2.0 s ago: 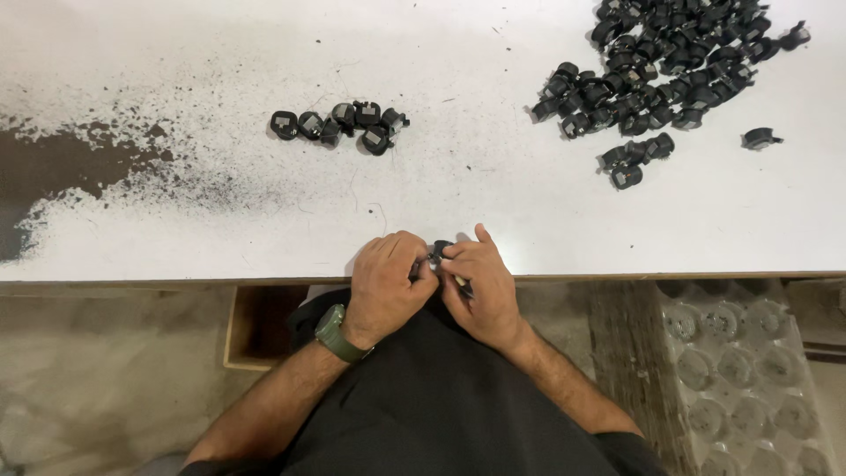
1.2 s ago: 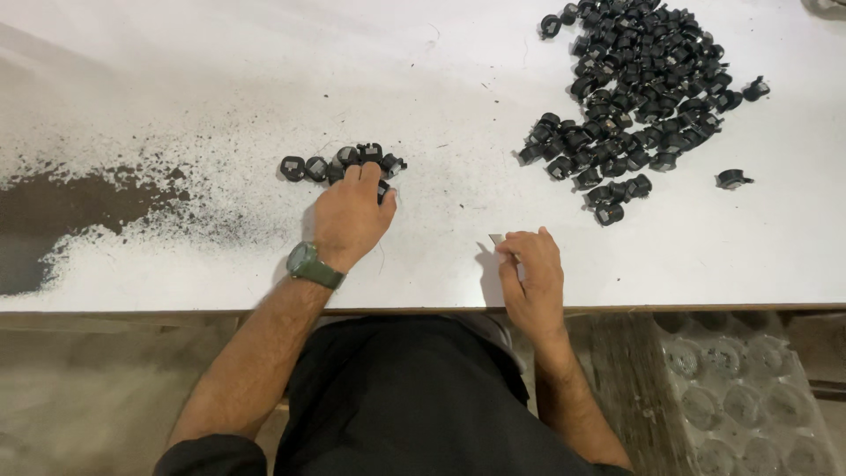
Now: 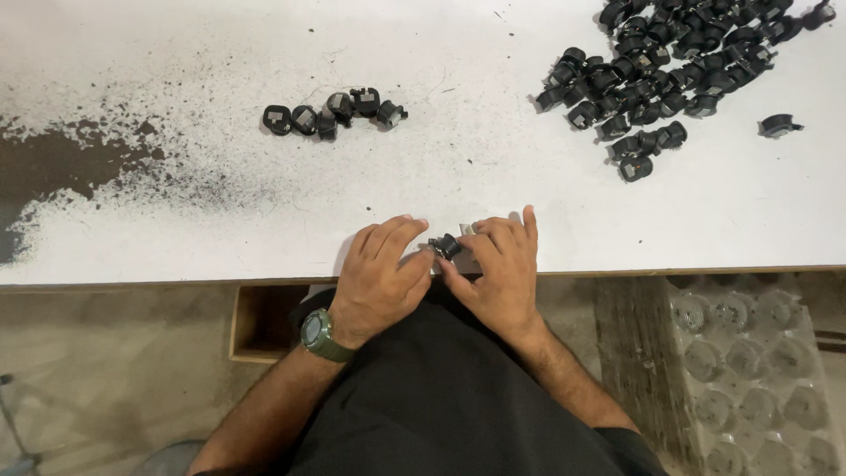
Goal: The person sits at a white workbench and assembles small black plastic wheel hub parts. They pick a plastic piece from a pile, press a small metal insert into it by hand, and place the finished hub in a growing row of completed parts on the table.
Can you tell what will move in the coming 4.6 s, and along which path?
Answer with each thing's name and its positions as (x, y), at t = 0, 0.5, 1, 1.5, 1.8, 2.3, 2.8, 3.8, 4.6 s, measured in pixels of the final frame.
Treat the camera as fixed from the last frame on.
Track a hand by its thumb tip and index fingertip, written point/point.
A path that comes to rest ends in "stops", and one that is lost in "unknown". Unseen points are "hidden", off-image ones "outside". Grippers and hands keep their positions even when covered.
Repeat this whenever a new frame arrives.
small blade cutter with taped handle: (469, 231) (465, 279) (469, 280) (469, 282) (466, 285) (480, 247) (475, 230) (476, 234) (471, 280)
left hand: (426, 262)/(426, 250) (432, 261)/(431, 249) (432, 264)/(435, 258) (431, 260)/(429, 252) (432, 259)/(430, 251) (429, 258)/(419, 232) (430, 253)/(430, 245) (437, 248)/(435, 237) (433, 260)/(426, 258)
right hand: (443, 261)/(460, 240) (454, 276)/(463, 264) (454, 271)/(457, 263) (456, 271)/(460, 266) (453, 270)/(454, 268) (474, 260)/(464, 249) (453, 260)/(464, 237) (453, 263)/(464, 241) (457, 272)/(464, 262)

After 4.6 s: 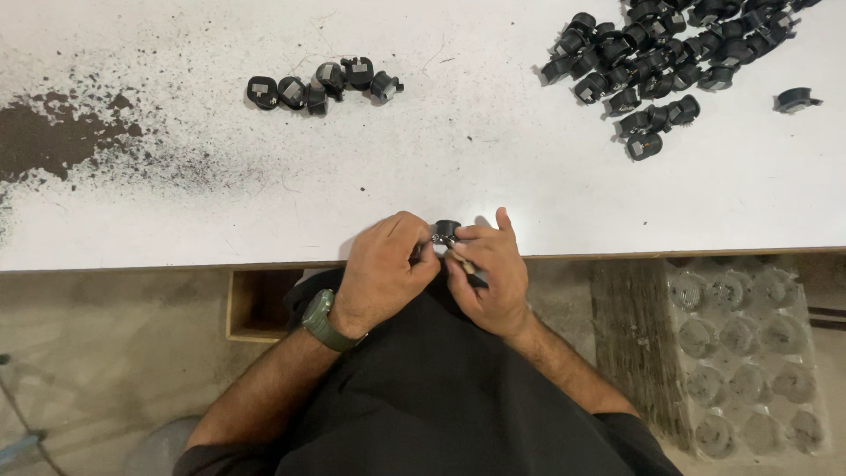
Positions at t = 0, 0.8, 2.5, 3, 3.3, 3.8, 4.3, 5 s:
small blade cutter with taped handle: (467, 267) (464, 183) hidden hidden hidden outside (463, 168) (542, 172)
black plastic hub: (385, 86) (385, 86) (385, 86) (385, 86) (385, 86) (385, 86) (385, 86) (428, 169)
pile of black plastic hubs: (657, 46) (657, 46) outside hidden hidden hidden hidden hidden
left hand: (427, 247)/(420, 245) (399, 221)/(398, 214) unknown
right hand: (452, 258)/(459, 249) (473, 196)/(478, 178) outside unknown

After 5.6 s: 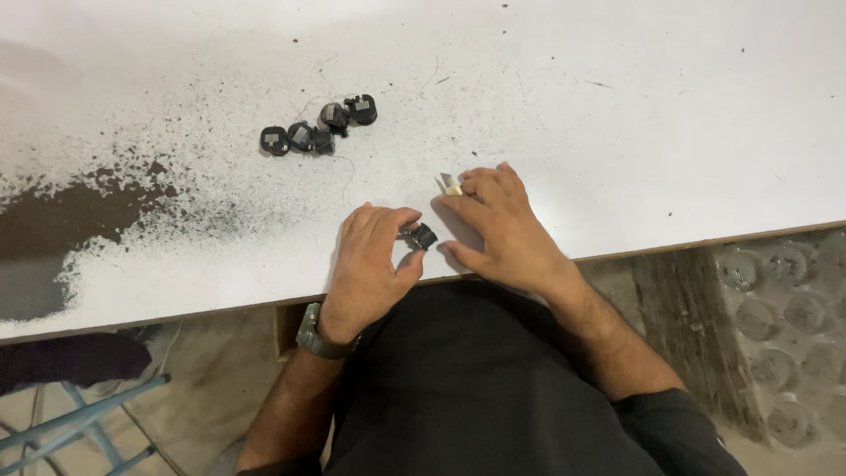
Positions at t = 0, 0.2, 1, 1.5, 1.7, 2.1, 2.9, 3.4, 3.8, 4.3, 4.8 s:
small blade cutter with taped handle: (452, 186) (440, 208) (459, 211) (487, 234) (472, 269) (472, 272) (478, 272) (475, 272) (475, 274) (473, 268) (472, 204)
black plastic hub: (422, 237) (426, 240) (439, 234) (443, 235) (445, 235) (446, 236) (446, 235) (447, 234) (446, 235) (448, 230) (450, 229)
left hand: (417, 254)/(415, 215) (422, 256)/(418, 213) (434, 253)/(433, 235) (445, 262)/(432, 241) (437, 254)/(432, 242) (433, 257)/(432, 250) (433, 258)/(431, 247) (440, 257)/(441, 252) (431, 250)/(429, 244) (430, 257)/(433, 246) (429, 251)/(413, 221)
right hand: (444, 255)/(439, 205) (447, 241)/(438, 225) (448, 254)/(452, 226) (477, 251)/(480, 240) (464, 266)/(467, 255) (459, 265)/(458, 254) (464, 262)/(464, 255) (460, 263)/(460, 255) (461, 264)/(461, 257) (460, 260)/(456, 253) (456, 253)/(463, 216)

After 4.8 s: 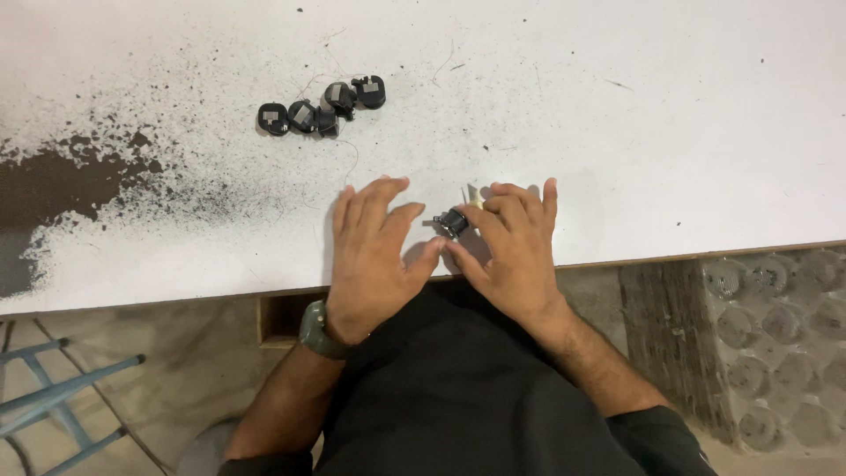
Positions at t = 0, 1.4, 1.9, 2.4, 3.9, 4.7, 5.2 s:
small blade cutter with taped handle: (476, 200) (470, 276) (474, 283) (512, 202) (484, 278) (480, 287) (489, 248)
black plastic hub: (452, 223) (452, 244) (456, 245) (572, 125) stops
black plastic hub: (370, 91) (370, 91) (370, 91) (370, 87) (460, 241) stops
left hand: (430, 245)/(415, 214) (434, 255)/(426, 253) (436, 257)/(429, 255) (367, 100)/(372, 63) (446, 260)/(447, 258) (445, 258)/(446, 249) (433, 253)/(431, 236)
right hand: (456, 248)/(467, 212) (457, 271)/(462, 260) (461, 272)/(460, 265) (516, 216)/(509, 202) (471, 269)/(474, 263) (466, 272)/(469, 271) (481, 262)/(471, 250)

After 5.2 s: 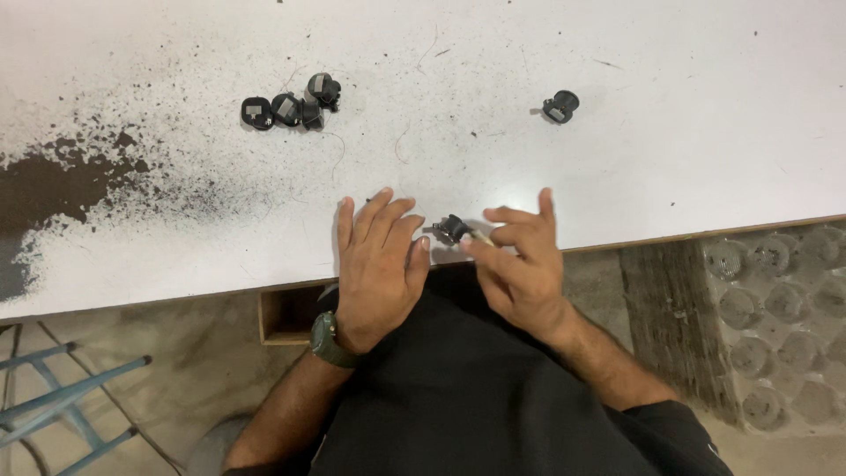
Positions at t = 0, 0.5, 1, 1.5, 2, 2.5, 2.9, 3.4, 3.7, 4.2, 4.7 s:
small blade cutter with taped handle: (480, 237) (478, 213) (481, 214) (482, 216) (479, 266) (547, 198) (530, 201) (465, 195) (476, 205) (485, 219) (480, 265)
black plastic hub: (451, 230) (455, 229) (457, 232) (459, 235) (461, 232) (529, 176) (647, 80) stops
black plastic hub: (322, 90) (322, 90) (322, 90) (322, 90) (322, 90) (322, 90) (331, 80) (447, 218) (458, 226) (462, 234) (459, 233)
left hand: (424, 244)/(422, 226) (430, 242)/(430, 234) (432, 244)/(431, 236) (440, 235)/(436, 225) (445, 240)/(435, 239) (432, 225)/(434, 204) (352, 90)/(321, 73) (439, 207)/(440, 173) (432, 243)/(445, 218) (449, 252)/(450, 240) (447, 253)/(439, 247)
right hand: (473, 251)/(461, 239) (458, 249)/(468, 224) (459, 251)/(469, 227) (460, 252)/(470, 229) (465, 261)/(472, 249) (533, 204)/(542, 192) (532, 216)/(533, 206) (447, 237)/(456, 208) (461, 243)/(471, 220) (466, 256)/(479, 234) (474, 266)/(479, 256)

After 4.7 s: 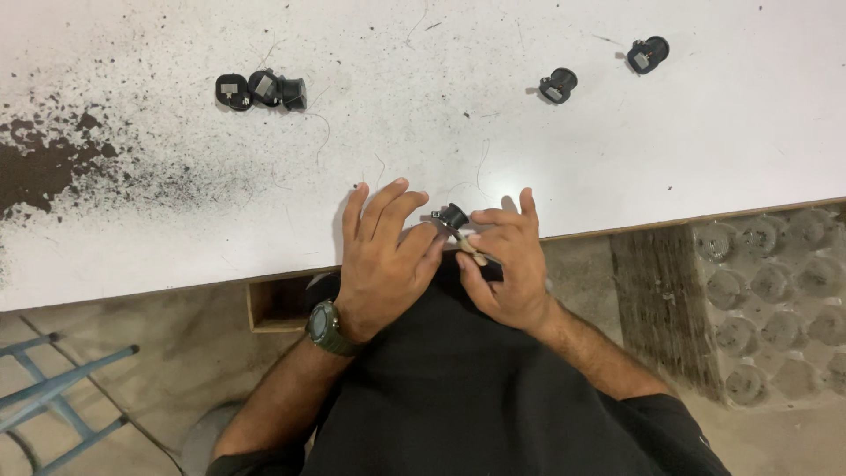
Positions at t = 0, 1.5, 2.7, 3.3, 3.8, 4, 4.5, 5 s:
small blade cutter with taped handle: (472, 251) (487, 232) (482, 201) (480, 205) (476, 205) (475, 199) (478, 261) (532, 175)
black plastic hub: (451, 218) (449, 217) (455, 220) (455, 222) (454, 226) (453, 224) (460, 227) (559, 112)
left hand: (438, 239)/(430, 233) (419, 226)/(416, 207) (433, 237)/(435, 224) (434, 229)/(431, 229) (428, 224)/(427, 222) (431, 227)/(427, 225) (443, 231)/(439, 228) (309, 123)/(273, 88)
right hand: (467, 252)/(471, 242) (478, 243)/(471, 236) (457, 239)/(471, 217) (453, 243)/(468, 223) (455, 244)/(467, 222) (456, 246)/(467, 216) (466, 253)/(470, 246) (528, 183)/(538, 167)

